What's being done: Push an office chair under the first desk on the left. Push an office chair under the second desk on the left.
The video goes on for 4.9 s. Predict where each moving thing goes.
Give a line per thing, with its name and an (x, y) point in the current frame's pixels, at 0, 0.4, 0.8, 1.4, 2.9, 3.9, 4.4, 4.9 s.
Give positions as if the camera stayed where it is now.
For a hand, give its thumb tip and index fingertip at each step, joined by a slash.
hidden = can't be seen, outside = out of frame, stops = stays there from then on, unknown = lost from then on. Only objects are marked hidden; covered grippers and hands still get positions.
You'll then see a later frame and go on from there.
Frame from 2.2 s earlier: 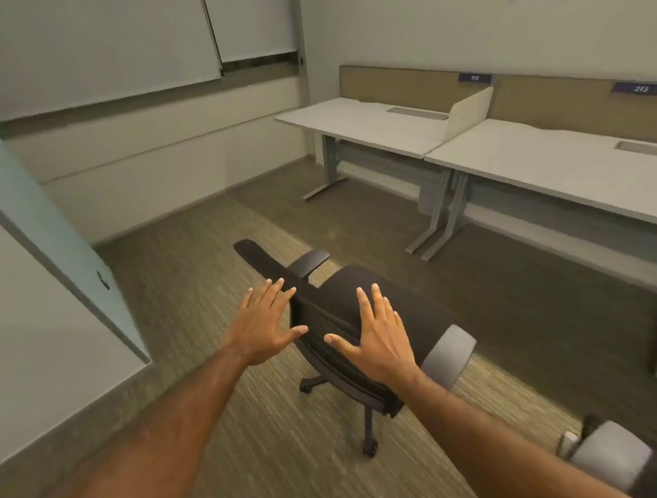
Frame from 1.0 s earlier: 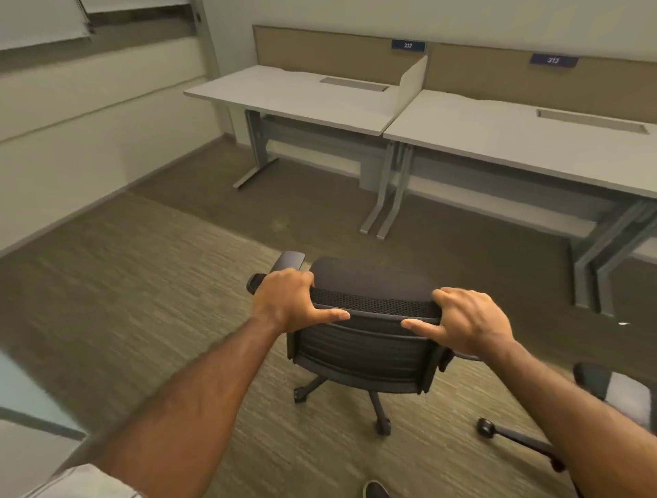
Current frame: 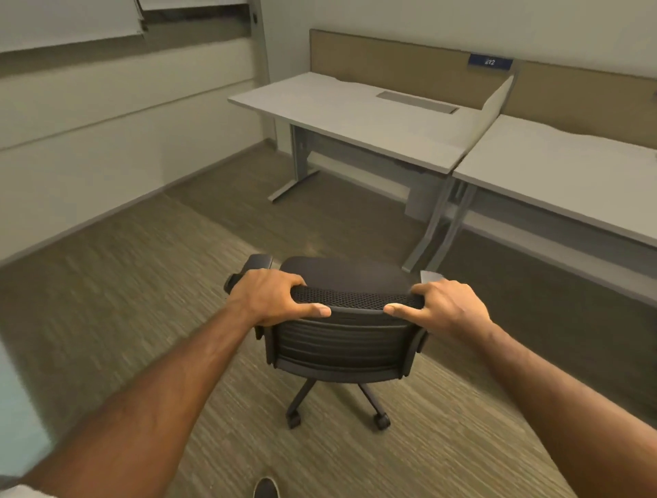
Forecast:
black mesh-back office chair: (342, 327) (279, 246) (263, 191) (254, 143) (235, 115) (299, 190) (299, 190) hidden
left hand: (329, 308)/(307, 290) (263, 221)/(259, 221) (238, 162)/(239, 171) (224, 118)/(221, 129) (219, 89)/(220, 90) (294, 145)/(320, 131) (338, 230)/(379, 220) (452, 374)/(517, 383)
right hand: (386, 308)/(414, 310) (317, 216)/(339, 235) (283, 168)/(303, 185) (259, 124)/(284, 137) (240, 93)/(260, 102) (305, 172)/(341, 166) (340, 290)/(388, 303) (429, 467)/outside

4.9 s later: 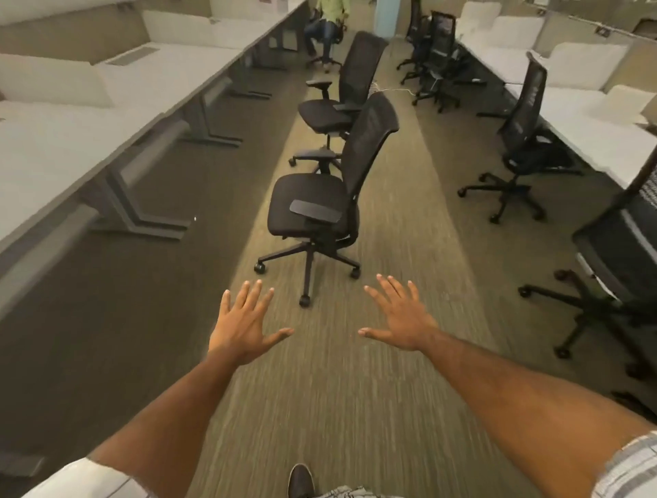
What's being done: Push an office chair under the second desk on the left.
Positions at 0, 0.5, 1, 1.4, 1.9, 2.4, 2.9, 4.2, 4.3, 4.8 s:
black mesh-back office chair: (326, 200) (326, 200) (326, 200) (326, 200) (326, 200) (331, 199) (335, 193) (305, 199) (296, 201) (255, 212)
left hand: (294, 322)/(274, 284) (382, 243)/(367, 217) (432, 169)/(407, 153) (423, 122)/(399, 113) (403, 113)/(379, 111) (406, 111)/(387, 124) (405, 108)/(382, 122) (355, 120)/(336, 145) (347, 122)/(326, 147) (292, 136)/(271, 164)
right hand: (363, 324)/(371, 281) (431, 245)/(441, 223) (463, 174)/(465, 156) (446, 138)/(446, 122) (410, 107)/(403, 95) (389, 107)/(378, 106) (390, 105)/(376, 111) (334, 113)/(326, 119) (325, 117)/(316, 124) (270, 129)/(263, 138)

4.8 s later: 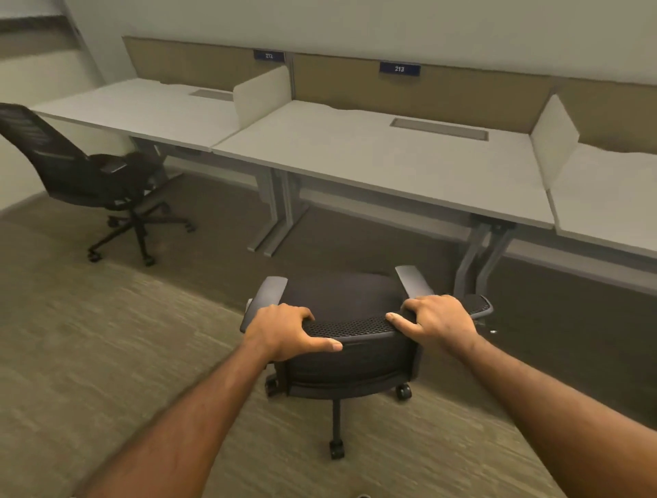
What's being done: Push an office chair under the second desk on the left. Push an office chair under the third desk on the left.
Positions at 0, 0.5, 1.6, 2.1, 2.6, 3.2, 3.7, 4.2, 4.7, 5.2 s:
black mesh-back office chair: (342, 339) (318, 297) (292, 249) (291, 247) (311, 254) stops
left hand: (340, 343)/(313, 317) (290, 241)/(279, 236) (229, 156)/(231, 168) (229, 154)/(231, 160) (265, 156)/(282, 149) (341, 252)/(371, 237) (462, 446)/(499, 415) outside unknown
right hand: (386, 312)/(407, 316) (329, 226)/(350, 240) (257, 169)/(286, 182) (256, 164)/(284, 175) (282, 167)/(311, 162) (362, 274)/(405, 277) outside outside unknown

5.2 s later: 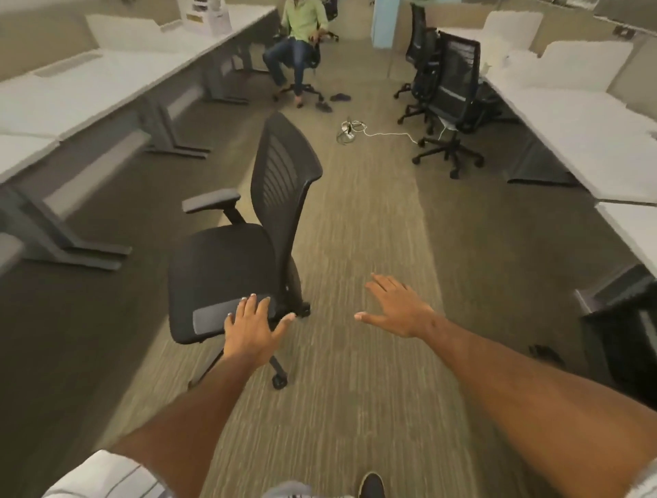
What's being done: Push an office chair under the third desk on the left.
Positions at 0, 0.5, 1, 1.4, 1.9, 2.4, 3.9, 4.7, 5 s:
black mesh-back office chair: (251, 262) (251, 262) (251, 262) (250, 259) (256, 256) (248, 256) (3, 304) outside outside
left hand: (289, 310)/(266, 295) (286, 238)/(260, 238) (290, 162)/(264, 168) (323, 139)/(300, 159) (318, 165)/(290, 186) (285, 177)/(263, 210) outside outside outside
right hand: (356, 310)/(366, 277) (316, 196)/(316, 181) (297, 137)/(289, 133) (293, 137)/(278, 137) (300, 144)/(291, 150) (273, 152)/(275, 156) outside outside outside

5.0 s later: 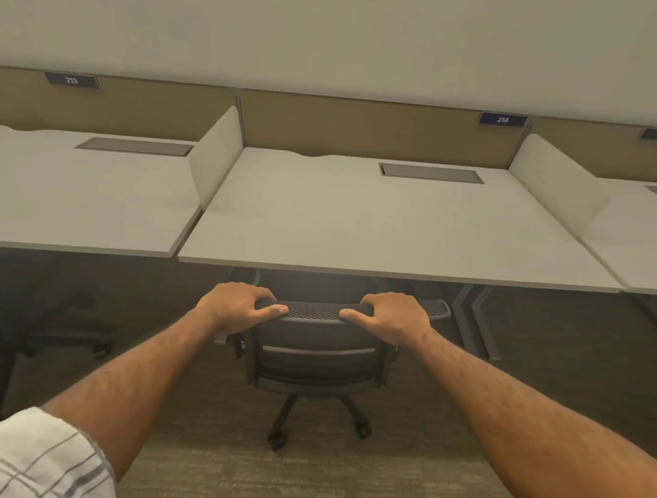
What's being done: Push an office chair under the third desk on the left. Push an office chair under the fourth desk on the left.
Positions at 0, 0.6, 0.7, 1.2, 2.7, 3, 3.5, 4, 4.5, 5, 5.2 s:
black mesh-back office chair: (316, 344) (330, 360) (330, 360) (330, 360) hidden hidden hidden hidden hidden hidden hidden
left hand: (287, 306)/(276, 304) (257, 295)/(240, 279) (222, 300)/(197, 275) outside unknown
right hand: (342, 312)/(365, 313) (293, 305)/(309, 291) (264, 308)/(276, 286) outside outside outside outside outside outside outside outside

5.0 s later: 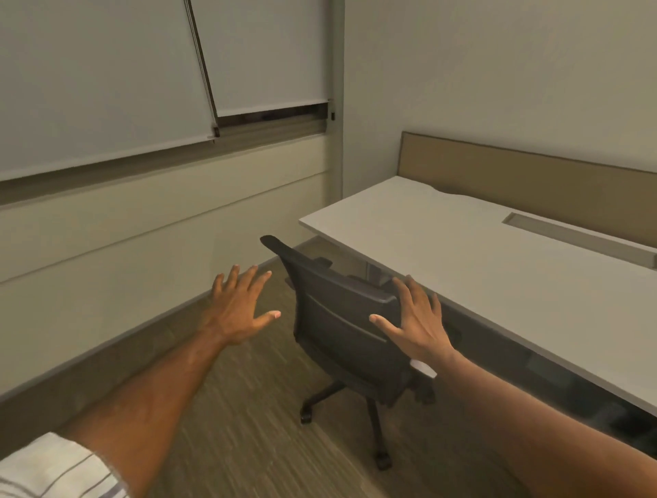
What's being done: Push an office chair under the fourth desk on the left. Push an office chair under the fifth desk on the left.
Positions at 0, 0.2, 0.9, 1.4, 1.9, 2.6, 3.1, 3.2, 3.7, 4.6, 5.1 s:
black mesh-back office chair: (349, 334) (349, 334) (351, 339) (355, 351) (381, 355) (416, 353) (427, 350) (428, 350) (443, 345) stops
left hand: (279, 305)/(267, 265) (288, 278)/(279, 246) (282, 259)/(292, 259) (285, 259)/(303, 261) (319, 255)/(333, 260) (388, 252)/(386, 260) (408, 247)/(403, 256) (409, 247)/(404, 257) (402, 271)/(415, 252) outside outside
right hand: (372, 309)/(391, 275) (351, 272)/(374, 248) (324, 286)/(358, 304) (318, 294)/(353, 313) (358, 287)/(394, 308) (456, 284)/(468, 308) (478, 281)/(489, 304) (479, 282)/(491, 305) (472, 294)/(508, 293) outside unknown

